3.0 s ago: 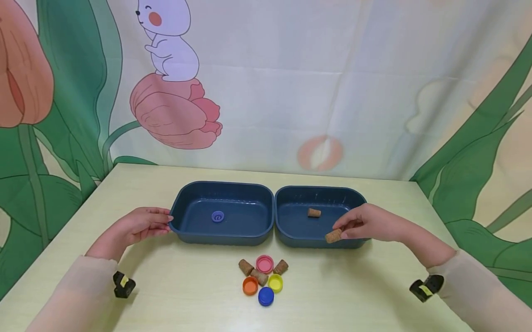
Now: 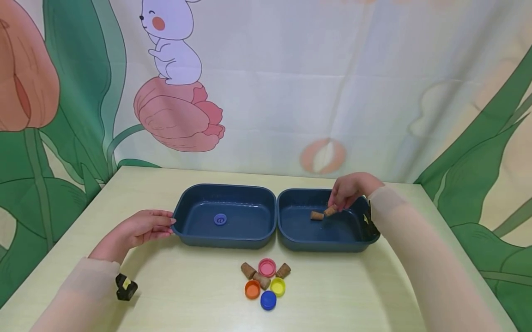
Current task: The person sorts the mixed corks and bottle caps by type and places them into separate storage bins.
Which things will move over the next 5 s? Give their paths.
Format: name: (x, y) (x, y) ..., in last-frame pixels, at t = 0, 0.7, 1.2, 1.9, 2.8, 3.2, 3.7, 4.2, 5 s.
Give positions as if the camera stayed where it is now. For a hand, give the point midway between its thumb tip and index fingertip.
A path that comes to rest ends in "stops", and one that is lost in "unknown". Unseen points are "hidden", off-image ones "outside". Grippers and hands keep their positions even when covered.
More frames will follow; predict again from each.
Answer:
right hand: (318, 203) (318, 208) (318, 209) (317, 210) (317, 210) (322, 203) (330, 191) (332, 191) (298, 244)

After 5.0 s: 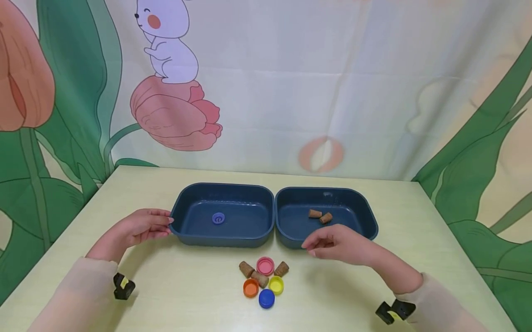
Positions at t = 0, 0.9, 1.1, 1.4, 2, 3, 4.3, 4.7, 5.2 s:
brown cork: (282, 269) (282, 269) (282, 269) (282, 269) (281, 269) (303, 262) (311, 200) (305, 201) (298, 204)
right hand: (295, 242) (277, 252) (276, 253) (275, 254) (276, 256) (295, 249) (300, 192) (295, 193) (289, 196)

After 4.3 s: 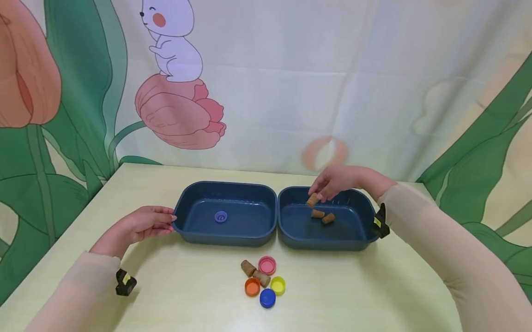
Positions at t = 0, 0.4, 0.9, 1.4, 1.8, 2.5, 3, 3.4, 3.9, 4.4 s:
brown cork: (313, 200) (308, 201) (301, 204) (297, 207) (296, 210) (295, 216) stops
right hand: (303, 192) (298, 193) (291, 195) (288, 198) (288, 201) (286, 206) (286, 207) (289, 203) (298, 190) (306, 184)

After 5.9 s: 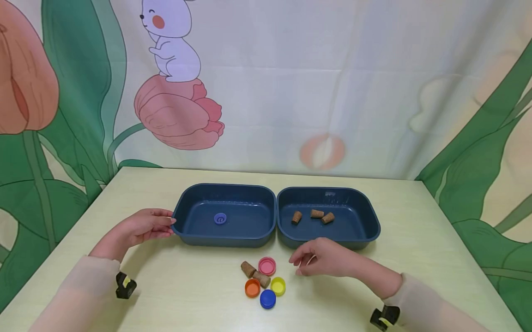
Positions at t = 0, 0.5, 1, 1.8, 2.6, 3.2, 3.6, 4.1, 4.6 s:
yellow bottle cap: (278, 286) (278, 286) (278, 286) (278, 286) (278, 245) (264, 209) (258, 197) (252, 188) (241, 184)
right hand: (286, 257) (275, 272) (273, 273) (272, 275) (271, 239) (259, 208) (253, 195) (247, 188) (238, 183)

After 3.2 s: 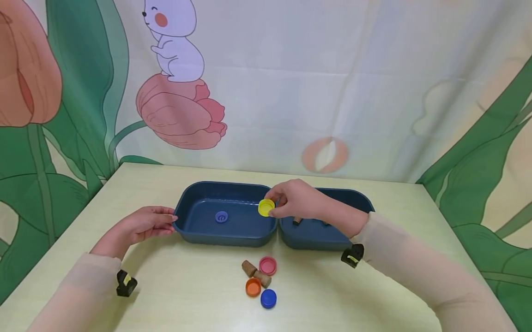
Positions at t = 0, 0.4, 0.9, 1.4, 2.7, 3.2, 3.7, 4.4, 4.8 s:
yellow bottle cap: (266, 207) (259, 196) (253, 187) (242, 182) (228, 195) (229, 201) (231, 205) stops
right hand: (262, 206) (256, 193) (250, 186) (240, 182) (228, 193) (229, 198) (230, 199) stops

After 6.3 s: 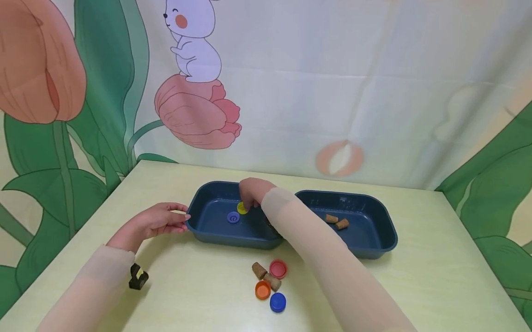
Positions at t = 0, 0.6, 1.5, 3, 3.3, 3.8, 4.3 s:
right hand: (243, 203) (245, 185) (274, 221) (278, 287) stops

